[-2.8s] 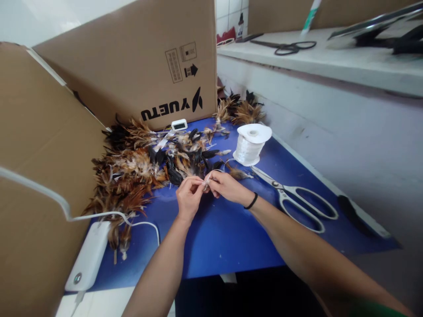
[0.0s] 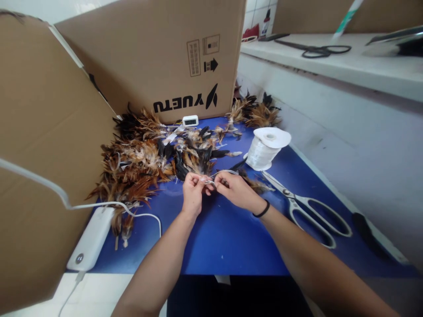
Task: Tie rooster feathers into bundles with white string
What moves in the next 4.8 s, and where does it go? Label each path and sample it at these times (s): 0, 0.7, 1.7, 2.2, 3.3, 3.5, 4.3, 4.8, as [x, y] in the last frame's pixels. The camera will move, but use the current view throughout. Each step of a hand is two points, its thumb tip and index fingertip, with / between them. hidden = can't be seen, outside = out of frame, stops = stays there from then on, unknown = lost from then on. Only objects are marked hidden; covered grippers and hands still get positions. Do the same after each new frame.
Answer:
black and brown feather bundle: [223, 173] [217, 166] [205, 155] [211, 153] [197, 151] [195, 152] [196, 150] [191, 150]
white string: [225, 172] [215, 172] [218, 165] [217, 168] [212, 174] [216, 174] [227, 178] [224, 177]
large silver scissors: [301, 204] [301, 204] [301, 204] [301, 204] [301, 204] [301, 204] [300, 201] [266, 243]
left hand: [207, 176]/[200, 179] [200, 173]/[195, 179] [215, 180]/[211, 181] [212, 178]/[209, 179] [205, 177]/[203, 175] [203, 176]/[202, 174] [201, 174]/[201, 172] [201, 174]/[200, 171]
right hand: [216, 183]/[217, 188] [215, 182]/[214, 184] [217, 180]/[215, 180] [220, 178]/[220, 174] [220, 173]/[217, 178] [231, 172]/[226, 169] [312, 214]/[311, 206] [268, 247]/[250, 223]

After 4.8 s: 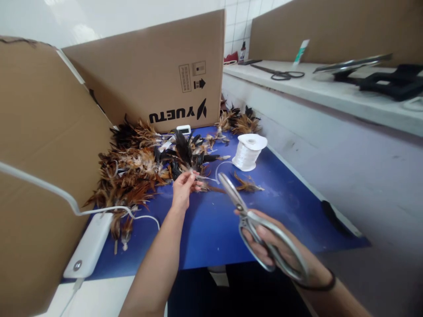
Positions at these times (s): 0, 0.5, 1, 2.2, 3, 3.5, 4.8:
black and brown feather bundle: [186, 154] [188, 155] [190, 154] [190, 154] [178, 154] [179, 153] [206, 156]
large silver scissors: [252, 224] [220, 210] [216, 202] [227, 199] [264, 206] stops
small brown feather tuft: [247, 185] [247, 185] [247, 185] [247, 185] [247, 185] hidden [210, 155]
left hand: [196, 175]/[195, 173] [196, 175]/[193, 173] [198, 176]/[194, 176] [196, 174]/[192, 175] [189, 172]/[186, 172] [191, 172]/[187, 172] [203, 180]/[203, 176]
right hand: [254, 227]/[240, 213] [220, 203]/[210, 210] [215, 194]/[205, 202] [221, 203]/[220, 203] [276, 210]/[260, 198] unknown

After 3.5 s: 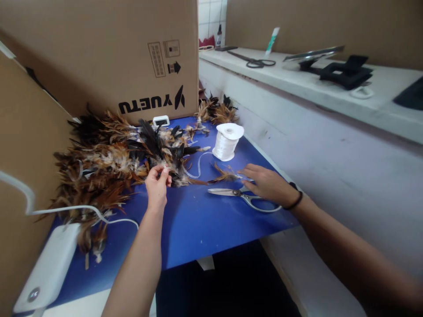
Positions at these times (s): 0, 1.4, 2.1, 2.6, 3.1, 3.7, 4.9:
black and brown feather bundle: [154, 147] [184, 150] [145, 138] hidden hidden hidden hidden
left hand: [169, 168]/[166, 167] [183, 174]/[183, 170] [191, 184]/[193, 185] [192, 185]/[194, 185] [187, 179]/[190, 179] [146, 179]/[146, 174] [157, 176]/[159, 177]

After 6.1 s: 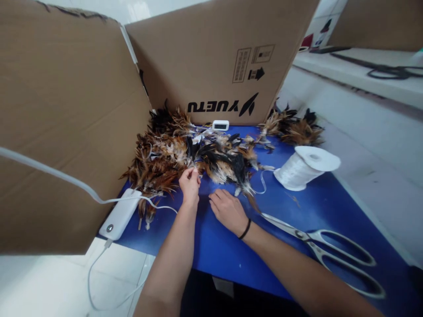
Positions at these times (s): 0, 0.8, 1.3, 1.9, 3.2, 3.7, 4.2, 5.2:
single black feather: [193, 157] [177, 164] [189, 201] stops
brown feather bundle: hidden hidden hidden hidden [151, 186] [153, 183] [129, 164] [149, 180]
left hand: [198, 168]/[197, 169] [174, 186]/[172, 186] [167, 211]/[169, 208] [151, 200]/[150, 194] [160, 193]/[157, 184] [157, 187]/[154, 187] [131, 166]/[127, 170] [154, 195]/[157, 192]

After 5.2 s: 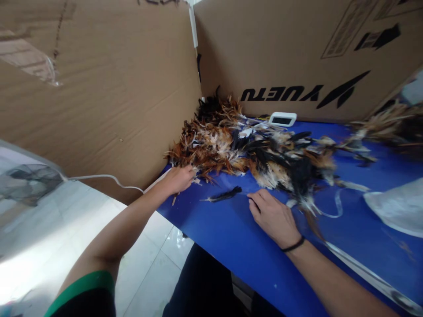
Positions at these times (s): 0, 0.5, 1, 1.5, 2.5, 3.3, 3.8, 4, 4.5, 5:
left hand: [190, 179]/[193, 177] [191, 171]/[194, 173] [187, 172]/[192, 169] [190, 181]/[195, 175] [197, 159]/[198, 160] [173, 162]/[180, 162] [198, 179]/[197, 178] [199, 170]/[198, 169] [198, 165]/[195, 163] [205, 177]/[202, 178]

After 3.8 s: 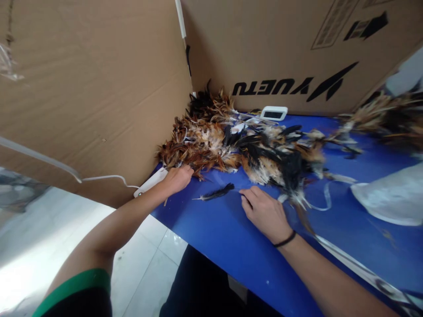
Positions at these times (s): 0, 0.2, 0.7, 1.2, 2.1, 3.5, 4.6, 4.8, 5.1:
fan of black feathers: hidden hidden hidden hidden hidden [232, 130] [220, 100] [218, 94] [226, 159]
left hand: [191, 177]/[189, 177] [191, 168]/[190, 167] [190, 163]/[187, 161] [197, 175]/[194, 177] [198, 160]/[189, 152] [226, 145]/[223, 146] [224, 121]/[221, 126] [222, 124]/[221, 127] [214, 167]/[212, 174]

